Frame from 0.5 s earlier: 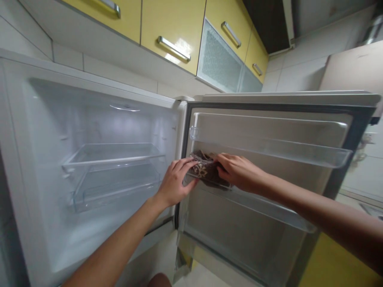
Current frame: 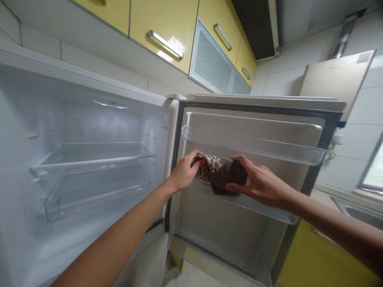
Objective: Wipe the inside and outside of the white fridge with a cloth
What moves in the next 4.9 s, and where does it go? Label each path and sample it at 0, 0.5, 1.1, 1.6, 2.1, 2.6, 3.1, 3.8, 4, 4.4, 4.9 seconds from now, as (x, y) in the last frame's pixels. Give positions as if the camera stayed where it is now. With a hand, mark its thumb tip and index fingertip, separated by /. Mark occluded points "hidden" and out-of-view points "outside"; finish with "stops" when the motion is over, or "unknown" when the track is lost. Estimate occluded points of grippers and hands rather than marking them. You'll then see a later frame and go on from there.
brown patterned cloth: (220, 173) (215, 181) (197, 155) (241, 173) (215, 168) (234, 185) (240, 185) (209, 173) (227, 166) (227, 165) (245, 167)
white fridge door with clear shelves: (242, 185) (243, 186) (246, 189) (237, 187) (239, 185) (234, 181) (236, 178) (236, 179) (233, 177) (229, 174) (229, 174)
left hand: (205, 161)/(205, 161) (200, 172)/(193, 182) (200, 188)/(188, 187) (202, 188)/(187, 188) (206, 190)/(190, 187) (209, 189)/(197, 182) (207, 187)/(202, 170) (203, 187)/(201, 160) (202, 186)/(197, 178) (206, 185)/(197, 184) (205, 186)/(194, 185)
right hand: (230, 180)/(232, 165) (206, 189)/(203, 174) (189, 164)/(185, 161) (234, 177)/(227, 174) (209, 172)/(204, 170) (228, 185)/(223, 184) (232, 186)/(228, 187) (198, 176)/(193, 174) (225, 173)/(219, 173) (222, 170)/(219, 168) (242, 173)/(236, 169)

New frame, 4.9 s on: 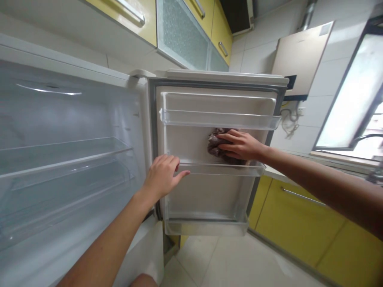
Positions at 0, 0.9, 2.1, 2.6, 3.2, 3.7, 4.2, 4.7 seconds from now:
brown patterned cloth: (226, 146) (208, 170) (181, 205) (183, 205) (185, 221) (222, 225) (182, 222) (220, 228)
white fridge door with clear shelves: (211, 155) (216, 162) (217, 157) stops
left hand: (189, 172)/(176, 172) (182, 175)/(168, 175) (188, 172)/(176, 173) (190, 171)/(179, 171) (189, 172)/(177, 172) stops
right hand: (223, 152)/(218, 149) (196, 167)/(197, 169) (174, 205)/(173, 203) (175, 209)/(174, 206) (174, 229)/(176, 222) (217, 228)/(217, 225) (174, 223)/(174, 223) (208, 227)/(211, 227)

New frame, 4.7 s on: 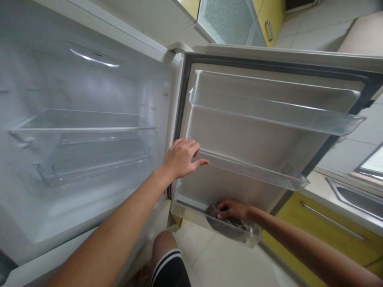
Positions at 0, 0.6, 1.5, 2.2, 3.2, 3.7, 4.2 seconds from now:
brown patterned cloth: (227, 222) (192, 207) (197, 206) (211, 194) (193, 175) (187, 193) (187, 200)
white fridge door with clear shelves: (248, 150) (248, 148) (244, 145) (241, 146) (240, 145) (238, 147) (242, 150)
right hand: (216, 217)/(218, 218) (182, 204)/(182, 203) (188, 203)/(189, 201) (213, 199)/(208, 197) (192, 173)/(191, 163) (187, 196)/(181, 184) (184, 204)/(181, 191)

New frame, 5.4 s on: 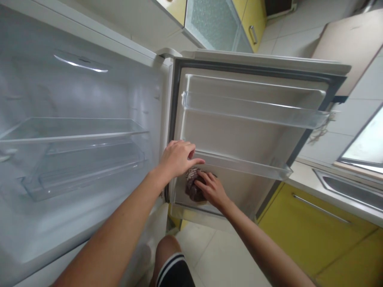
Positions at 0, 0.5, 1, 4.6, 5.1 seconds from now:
brown patterned cloth: (197, 185) (312, 194) (291, 207) (243, 250) (171, 227)
left hand: (204, 160)/(190, 159) (204, 162)/(189, 159) (201, 163)/(184, 160) (216, 220)/(202, 222) (216, 218)/(203, 220)
right hand: (202, 186)/(196, 184) (309, 196)/(337, 193) (283, 204)/(295, 195) (253, 243)/(242, 244) (185, 220)/(176, 224)

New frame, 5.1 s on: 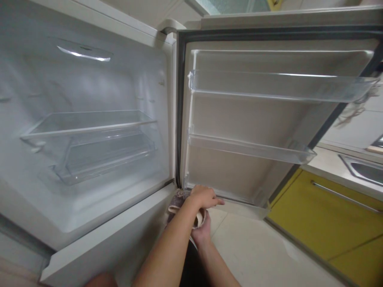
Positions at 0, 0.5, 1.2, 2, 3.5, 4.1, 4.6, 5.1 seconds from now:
brown patterned cloth: (184, 210) (193, 207) (206, 203) (203, 186) (175, 160) (181, 160) (192, 143) (244, 142)
white fridge door with clear shelves: (251, 128) (249, 129) (249, 133) (249, 133) (249, 133) (249, 133) (249, 133) (242, 134)
left hand: (227, 202)/(214, 204) (224, 204)/(214, 203) (184, 205)/(181, 179) (184, 207)/(181, 188) unknown

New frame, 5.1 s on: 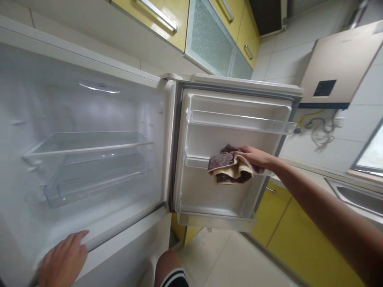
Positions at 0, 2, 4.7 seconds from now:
brown patterned cloth: (231, 166) (271, 182) (314, 80)
right hand: (229, 153)/(232, 160) (268, 179)/(272, 175) (288, 82)/(291, 78)

